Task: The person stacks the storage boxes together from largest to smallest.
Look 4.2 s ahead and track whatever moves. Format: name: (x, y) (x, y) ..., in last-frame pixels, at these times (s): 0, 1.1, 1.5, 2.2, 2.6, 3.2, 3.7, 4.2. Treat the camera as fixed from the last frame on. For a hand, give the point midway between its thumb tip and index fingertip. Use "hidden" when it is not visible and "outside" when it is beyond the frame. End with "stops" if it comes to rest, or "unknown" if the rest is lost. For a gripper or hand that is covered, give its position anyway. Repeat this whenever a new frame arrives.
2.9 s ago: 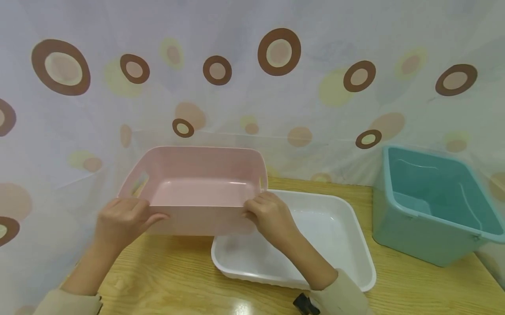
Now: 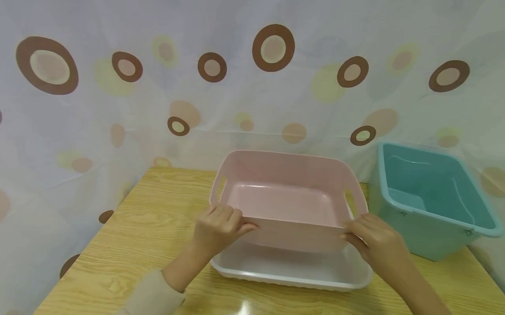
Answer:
pink storage basket: (289, 201) (290, 215) (291, 219) (290, 222) stops
left hand: (251, 223) (259, 238) (260, 242) (261, 245) (260, 246) (262, 247) (278, 242) (301, 237)
right hand: (344, 230) (349, 244) (348, 248) (346, 250) (345, 249) (344, 250) (352, 248) (370, 246)

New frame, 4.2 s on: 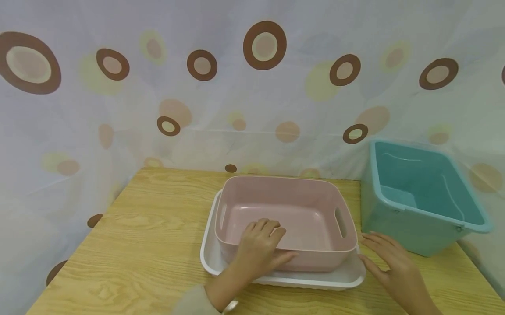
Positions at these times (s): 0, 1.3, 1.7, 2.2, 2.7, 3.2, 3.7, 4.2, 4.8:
teal storage box: (420, 197) (420, 197) (420, 197) (420, 197) (424, 198) (423, 198) (428, 204) (429, 207) (430, 208)
left hand: (295, 239) (358, 236) (380, 228) (401, 224) (403, 221) (398, 223) (393, 219) (386, 213) (382, 209)
right hand: (363, 247) (416, 229) (431, 220) (435, 216) (434, 216) (435, 218) (435, 223) (430, 225) (423, 224)

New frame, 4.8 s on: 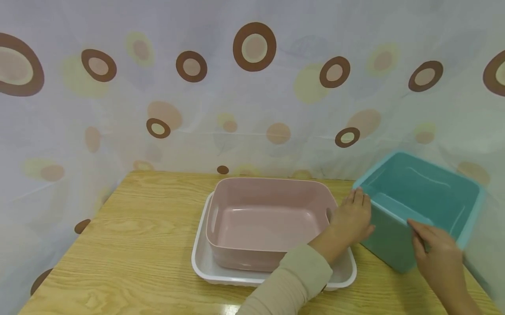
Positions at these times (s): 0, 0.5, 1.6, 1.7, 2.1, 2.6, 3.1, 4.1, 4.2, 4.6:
teal storage box: (417, 207) (415, 209) (416, 212) (416, 211) (417, 213) (420, 214) (423, 214) (428, 218) stops
left hand: (371, 209) (372, 211) (417, 246) (421, 250) (421, 248) (405, 240) (395, 228) (377, 221) (374, 220) (364, 218)
right hand: (411, 223) (405, 221) (449, 215) (449, 216) (448, 219) (439, 223) (430, 227) (409, 226) (407, 225) (404, 226)

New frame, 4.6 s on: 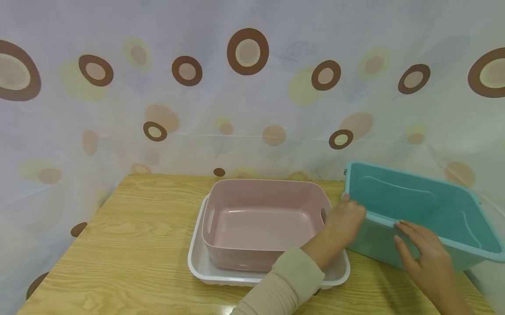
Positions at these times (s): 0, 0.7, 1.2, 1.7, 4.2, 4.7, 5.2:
teal storage box: (417, 217) (415, 219) (415, 219) (416, 220) (429, 192) (418, 188) (395, 186)
left hand: (357, 218) (363, 216) (370, 216) (370, 221) (374, 182) (362, 179) (338, 178)
right hand: (395, 225) (437, 235) (451, 242) (454, 243) unknown

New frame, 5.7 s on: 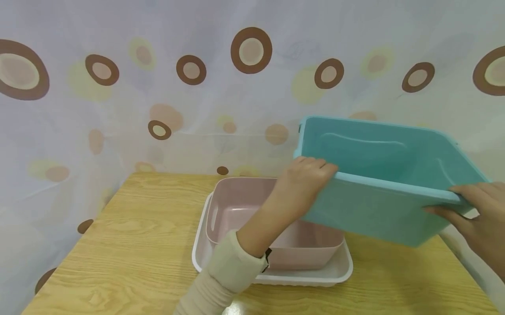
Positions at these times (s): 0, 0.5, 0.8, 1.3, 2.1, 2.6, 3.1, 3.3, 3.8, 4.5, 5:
teal storage box: (383, 181) (362, 178) (348, 177) (322, 174) (290, 179) (284, 185) (281, 192) (280, 193) (277, 196) (275, 201) (275, 204)
left hand: (327, 175) (305, 174) (292, 174) (272, 175) (249, 187) (243, 197) (243, 204) (243, 205) (240, 208) (239, 216) (240, 221)
right hand: (440, 199) (415, 197) (401, 196) (378, 192) (346, 195) (335, 204) (328, 213) (327, 215) (322, 220) (319, 227) (318, 232)

